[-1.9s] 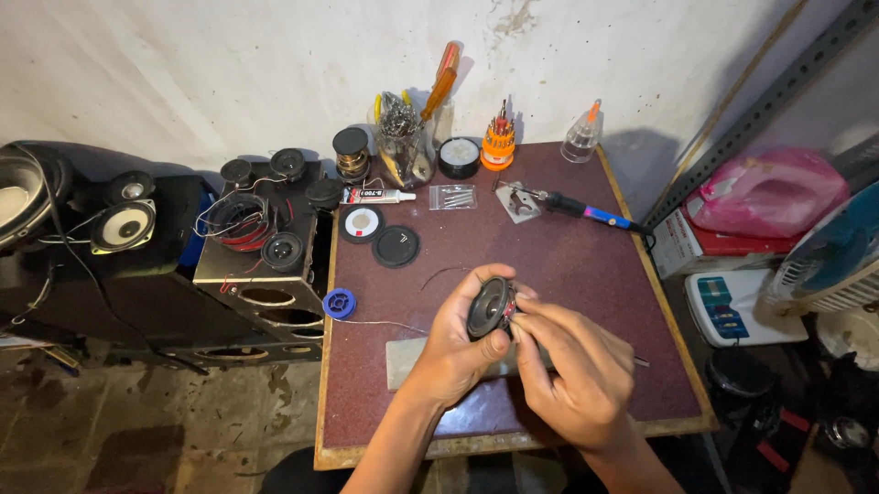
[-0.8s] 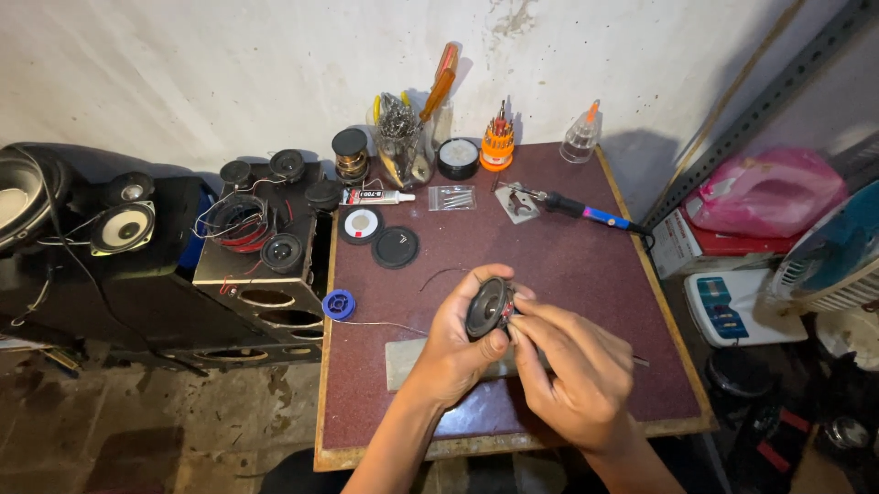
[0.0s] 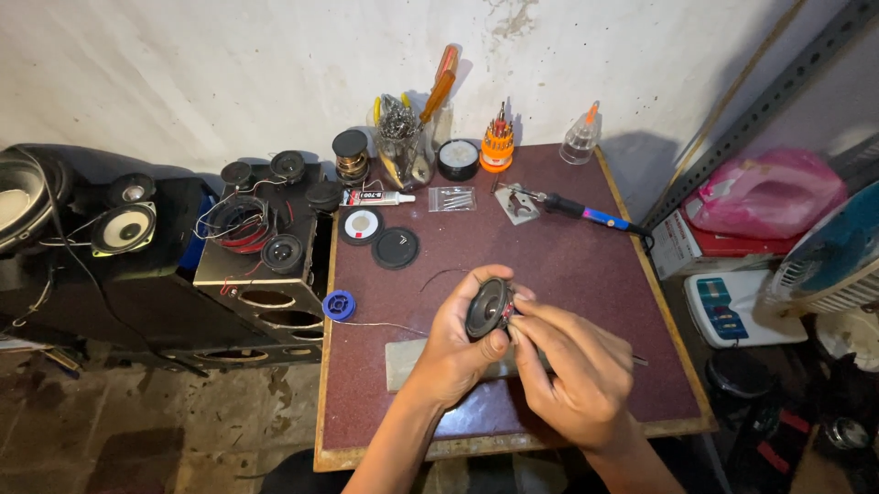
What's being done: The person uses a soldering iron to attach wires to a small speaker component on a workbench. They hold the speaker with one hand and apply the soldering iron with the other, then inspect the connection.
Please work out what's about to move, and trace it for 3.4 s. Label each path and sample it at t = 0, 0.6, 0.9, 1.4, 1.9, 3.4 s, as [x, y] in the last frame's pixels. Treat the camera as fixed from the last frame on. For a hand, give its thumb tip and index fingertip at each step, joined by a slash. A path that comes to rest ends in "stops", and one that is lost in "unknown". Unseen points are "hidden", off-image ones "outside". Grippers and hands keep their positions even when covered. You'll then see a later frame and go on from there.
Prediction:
dark metal tweezers: [640, 361] [638, 360] [637, 360] [638, 359] hidden [612, 295]
left hand: [503, 338]/[511, 277] [504, 338]/[510, 276] [505, 338]/[509, 275] [503, 335]/[509, 273] [476, 343]/[515, 286] [502, 323]/[500, 299]
right hand: [519, 324]/[516, 317] [521, 322]/[517, 315] [521, 323]/[517, 314] [519, 323]/[517, 315] [520, 347]/[518, 337] [614, 250]/[614, 245]

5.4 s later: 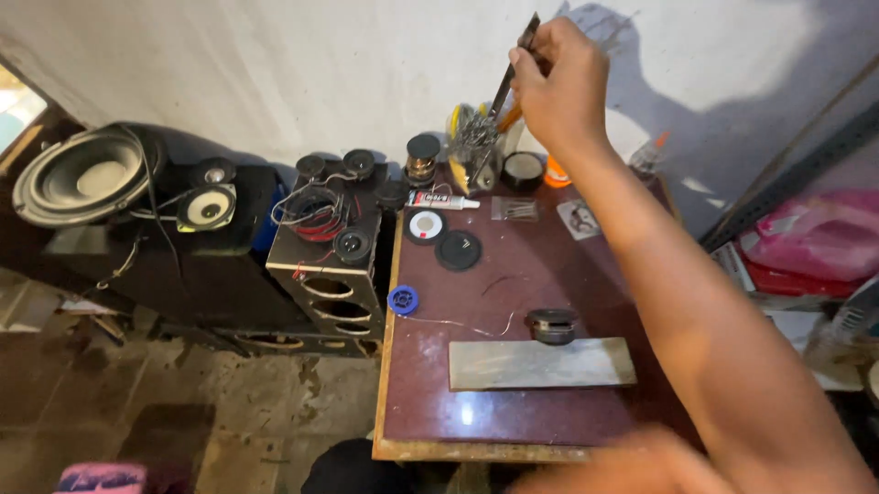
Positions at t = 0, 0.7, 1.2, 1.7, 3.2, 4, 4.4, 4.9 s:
dark metal tweezers: [512, 71] [502, 90] [496, 101] hidden hidden hidden hidden hidden
thin silver solder wire: [474, 328] [474, 328] [474, 328] [502, 322] [561, 306] [568, 323] [557, 333] [541, 325]
right hand: [515, 50]/[529, 63] [522, 51]/[534, 53] [516, 98]/[513, 87] [517, 96]/[503, 107] [642, 241]/[645, 229] [634, 236]/[638, 219] [647, 243]/[650, 225] [631, 250]/[630, 230]

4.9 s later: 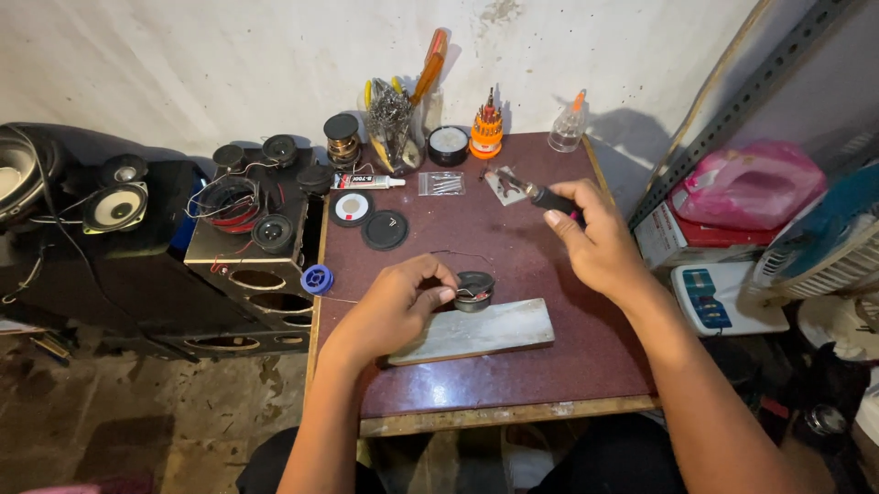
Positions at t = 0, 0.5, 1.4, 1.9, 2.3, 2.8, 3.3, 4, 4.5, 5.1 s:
small round speaker: [474, 290] [474, 290] [474, 290] [474, 290] [474, 290] [474, 290] [500, 261] [472, 293] stops
soldering iron with blue and black handle: [555, 202] [544, 244] [525, 266] [526, 267] [528, 270] [529, 272] [560, 241] [519, 276] [535, 249] [515, 252]
blue solder spool: [317, 280] [317, 280] [317, 280] [326, 278] [336, 277] [347, 269] stops
thin silver solder wire: [460, 292] [458, 278] [462, 275] [406, 301] [406, 301] [442, 303] [445, 289] [410, 301] [426, 267] [436, 278]
left hand: [449, 292]/[453, 289] [449, 281]/[453, 280] [451, 276]/[455, 275] [351, 259]/[345, 241] [346, 286]/[338, 263] [431, 303]/[438, 294] [430, 294]/[429, 291] [403, 296]/[410, 297] [406, 308]/[412, 304] [420, 288]/[425, 271]
right hand: [549, 212]/[548, 193] [519, 263]/[518, 247] [504, 282]/[494, 280] [507, 283]/[495, 281] [506, 285]/[495, 283] [507, 283]/[498, 281] [529, 252]/[522, 247] [501, 276]/[491, 275] [503, 261]/[496, 244] [485, 245]/[477, 246]

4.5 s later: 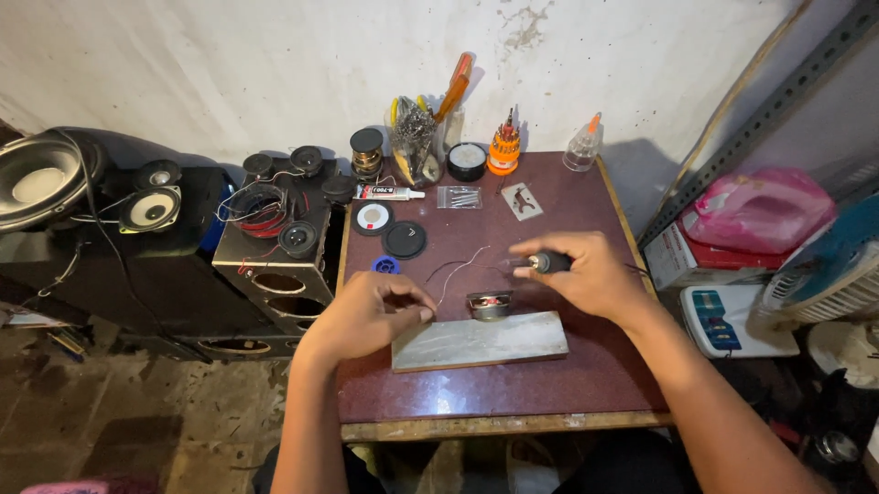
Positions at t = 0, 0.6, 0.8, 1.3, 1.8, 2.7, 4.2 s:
soldering iron with blue and black handle: [552, 262] [533, 264] [536, 264] [528, 268] [573, 230] [607, 282] [589, 290]
thin silver solder wire: [450, 274] [461, 285] [475, 275] [479, 274] [457, 266] hidden [460, 262]
left hand: [426, 315]/[432, 311] [441, 295]/[445, 280] [475, 284]/[480, 265] [474, 276]/[479, 271] [449, 273]/[451, 268] [453, 282]/[449, 284] [446, 272]/[450, 270]
right hand: [519, 274]/[514, 257] [504, 257]/[497, 257] [500, 257]/[494, 258] [500, 263]/[493, 260] [556, 250]/[565, 223] [621, 285]/[597, 276] [617, 288]/[588, 276]

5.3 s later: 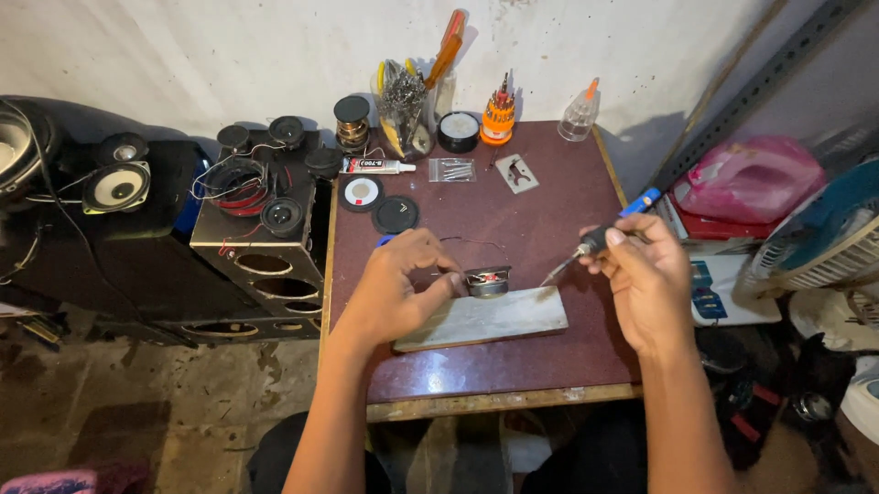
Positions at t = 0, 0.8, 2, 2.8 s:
soldering iron with blue and black handle: [600, 237] [596, 251] [572, 289] [564, 292]
thin silver solder wire: [450, 274] [464, 271] [472, 276] [472, 277]
right hand: [610, 233]/[619, 220] [595, 264]/[597, 239] [573, 293]/[571, 270] [568, 298]/[565, 278]

